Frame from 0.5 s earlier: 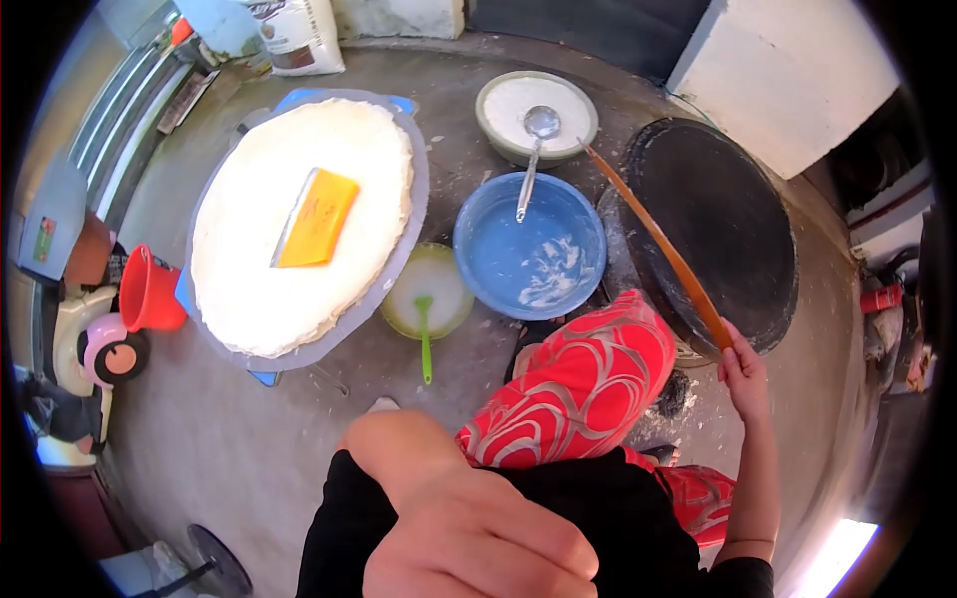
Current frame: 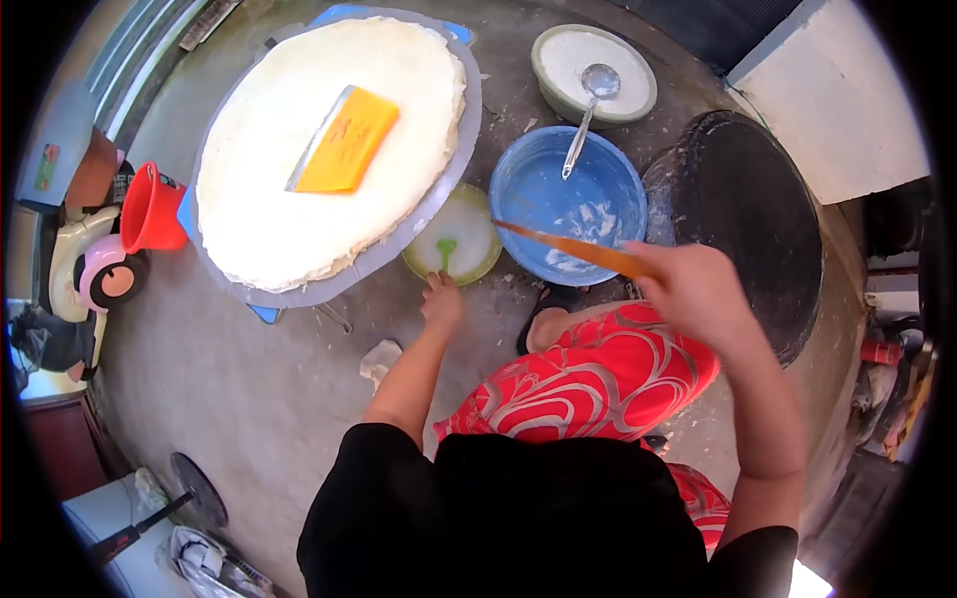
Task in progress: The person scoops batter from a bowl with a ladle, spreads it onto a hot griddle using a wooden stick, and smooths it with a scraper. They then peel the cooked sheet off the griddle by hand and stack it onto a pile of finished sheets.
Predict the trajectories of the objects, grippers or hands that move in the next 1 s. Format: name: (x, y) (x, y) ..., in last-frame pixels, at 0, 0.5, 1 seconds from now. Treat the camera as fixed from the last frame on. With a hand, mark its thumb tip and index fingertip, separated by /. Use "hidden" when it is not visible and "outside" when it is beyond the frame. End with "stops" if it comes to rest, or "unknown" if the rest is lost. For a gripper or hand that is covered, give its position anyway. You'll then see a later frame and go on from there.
long wooden stick: (586, 251) (504, 242) (498, 245)
green plastic brush: (446, 263) (469, 261) (459, 252)
left hand: (456, 291)/(441, 276) (449, 299)/(453, 306) (442, 288)/(446, 294)
right hand: (653, 278)/(640, 255) (542, 260)/(536, 248) (552, 275)/(525, 250)

